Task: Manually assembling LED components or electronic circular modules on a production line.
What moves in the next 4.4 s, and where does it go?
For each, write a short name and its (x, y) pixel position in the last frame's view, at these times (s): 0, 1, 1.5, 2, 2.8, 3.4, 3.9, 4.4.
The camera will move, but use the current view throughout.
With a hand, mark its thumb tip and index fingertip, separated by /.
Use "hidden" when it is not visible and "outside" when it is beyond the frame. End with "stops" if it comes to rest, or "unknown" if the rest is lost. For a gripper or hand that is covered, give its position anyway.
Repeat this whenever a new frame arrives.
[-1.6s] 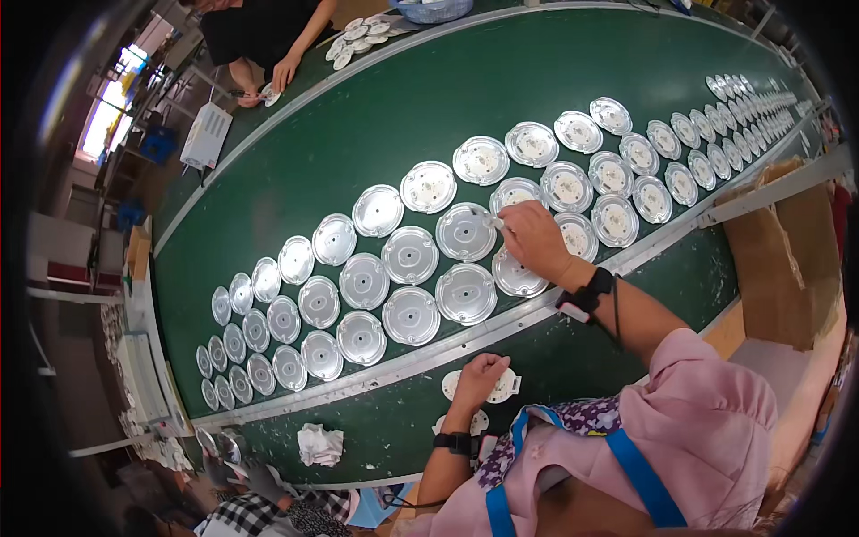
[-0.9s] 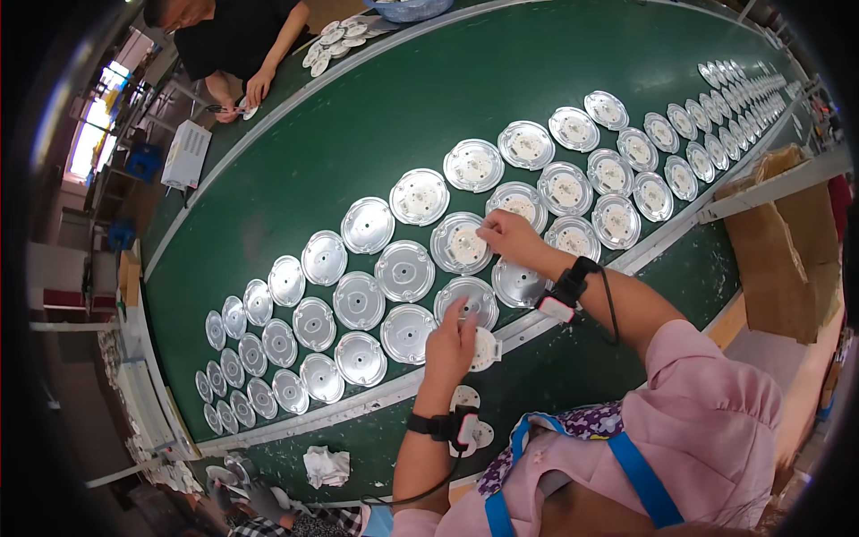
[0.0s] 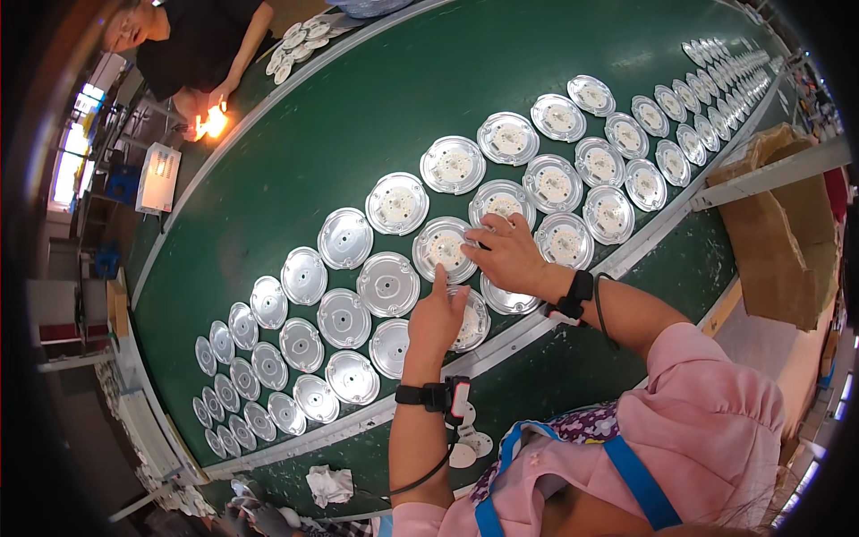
white round LED board: (466, 321) (463, 322) (462, 323) (501, 334) (510, 278) stops
left hand: (467, 289)/(438, 267) (463, 291)/(436, 266) (462, 290)/(436, 265) (486, 327)/(481, 324) (524, 327)/(512, 294) stops
right hand: (484, 259)/(469, 249) (485, 263)/(469, 251) (485, 261)/(470, 250) (518, 340)/(517, 331) (531, 275)/(527, 266) (539, 295)/(530, 282) stops

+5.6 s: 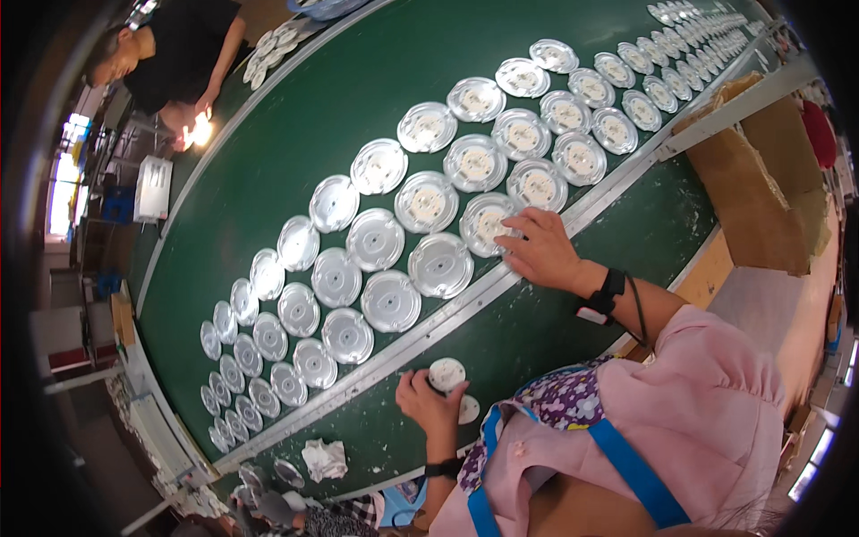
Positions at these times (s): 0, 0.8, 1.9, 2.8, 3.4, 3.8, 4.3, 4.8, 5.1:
white round LED board: (447, 375) (476, 330) (441, 263) (441, 264) (441, 263) (443, 262) (441, 264) stops
white round LED board: hidden (439, 358) (466, 326) (470, 329) (472, 328) (474, 327) (472, 326) (434, 305) (422, 266)
left hand: (464, 385)/(423, 371) (427, 339)/(430, 334) (467, 302)/(444, 278) (476, 305)/(443, 277) unknown
right hand: (513, 259)/(502, 242) (485, 323)/(485, 314) (471, 268)/(462, 254) (479, 269)/(464, 256) (477, 269)/(464, 256) (477, 268)/(463, 255) (475, 270)/(462, 257) (453, 305)/(453, 299) (413, 254)/(410, 243)

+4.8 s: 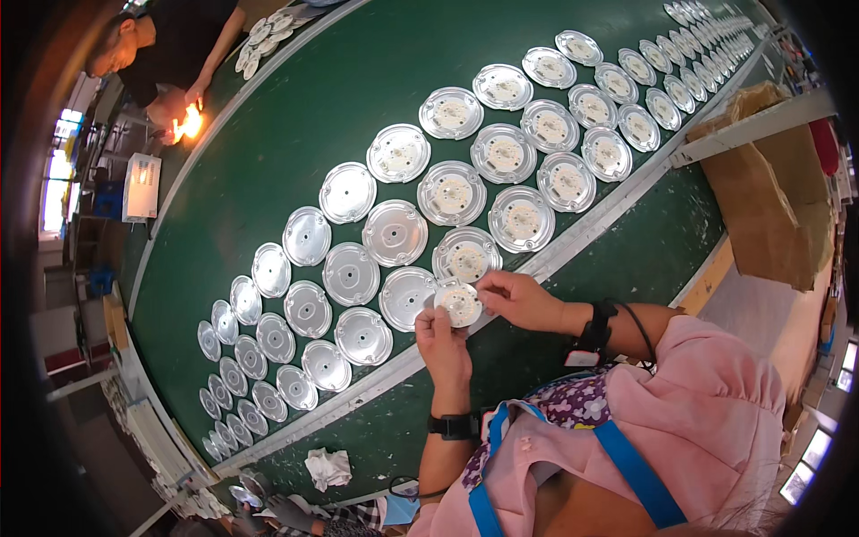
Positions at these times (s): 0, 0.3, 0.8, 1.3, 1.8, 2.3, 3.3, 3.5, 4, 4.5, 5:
white round LED board: (458, 305) (447, 264) (395, 234) stops
left hand: (437, 308)/(438, 308) (440, 304)/(434, 301) (435, 273)/(409, 245) unknown
right hand: (479, 305)/(478, 298) (437, 250)/(434, 238) (392, 216)/(389, 204) (427, 234)/(415, 225) (426, 234)/(413, 224) (425, 233)/(414, 223) (425, 233)/(415, 224) (426, 234)/(414, 225) (426, 234)/(414, 225) (427, 234)/(415, 225) (453, 240)/(437, 226)

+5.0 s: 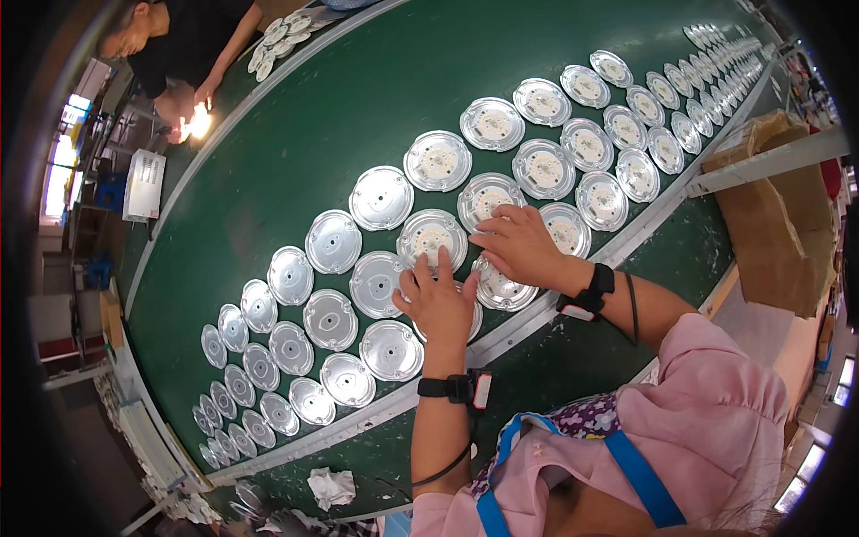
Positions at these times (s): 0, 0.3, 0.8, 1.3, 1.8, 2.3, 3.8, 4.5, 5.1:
white round LED board: hidden hidden hidden (455, 452) (451, 454) (451, 435) (383, 196) stops
left hand: (474, 277)/(445, 252) (474, 278)/(446, 252) (458, 328)/(439, 309) (461, 448)/(424, 439) (471, 450)/(430, 443) (450, 422)/(434, 420) (418, 234)/(391, 210) (414, 240)/(388, 215) (412, 241)/(386, 215)
right hand: (491, 254)/(476, 238) (498, 260)/(487, 245) (537, 307)/(524, 290) (532, 307)/(521, 291) (533, 304)/(522, 291) (530, 309)/(519, 294) (415, 198)/(406, 190) (416, 207)/(404, 196) (416, 209)/(403, 198)

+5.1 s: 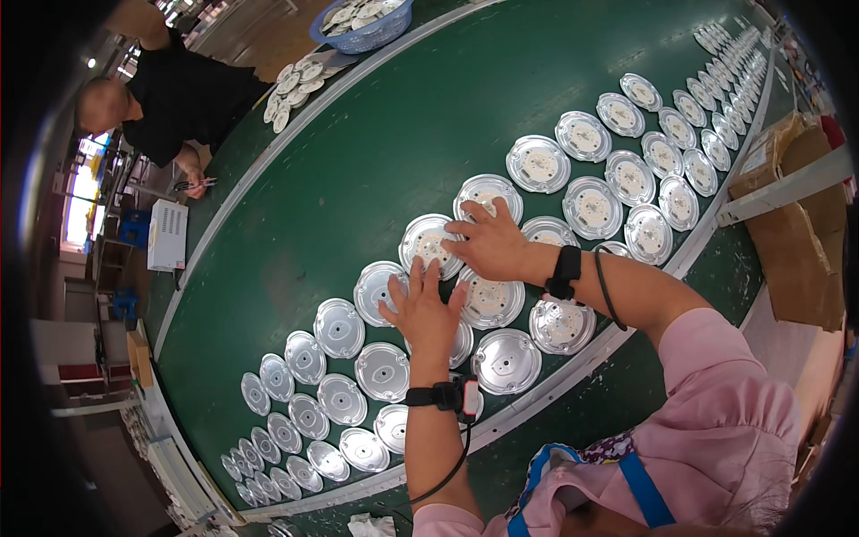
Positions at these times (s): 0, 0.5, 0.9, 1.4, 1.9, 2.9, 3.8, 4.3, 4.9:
large cardboard box: (789, 231) (789, 231) (789, 231) (789, 231) (789, 231) (776, 206) (809, 281) (760, 252) (717, 405)
pile of white LED boards: hidden hidden hidden (787, 193) (787, 193) (771, 229) (830, 240) (761, 314) hidden
left hand: (463, 289)/(435, 264) (468, 288)/(435, 262) (465, 285)/(440, 267) (559, 435)/(556, 426) (555, 438)/(551, 426) (772, 232)/(756, 223) (795, 364)/(791, 339) (688, 455)/(690, 423) (549, 477)/(527, 455)
right hand: (465, 256)/(450, 245) (467, 252)/(451, 244) (463, 247)/(451, 239) (618, 341)/(613, 329) (807, 331)/(813, 317) (770, 279)/(761, 271) (797, 301)/(791, 287) (819, 253)/(807, 236) unknown

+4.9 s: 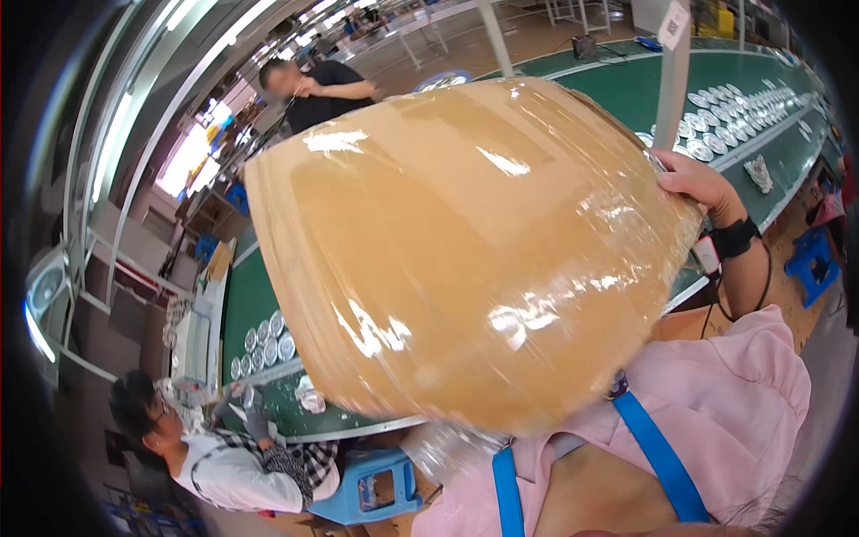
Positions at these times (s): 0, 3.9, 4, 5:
large cardboard box: (476, 255) (434, 174) (375, 206) outside
left hand: (421, 350)/(418, 337) (294, 311)/(291, 297) (293, 362)/(289, 346) outside

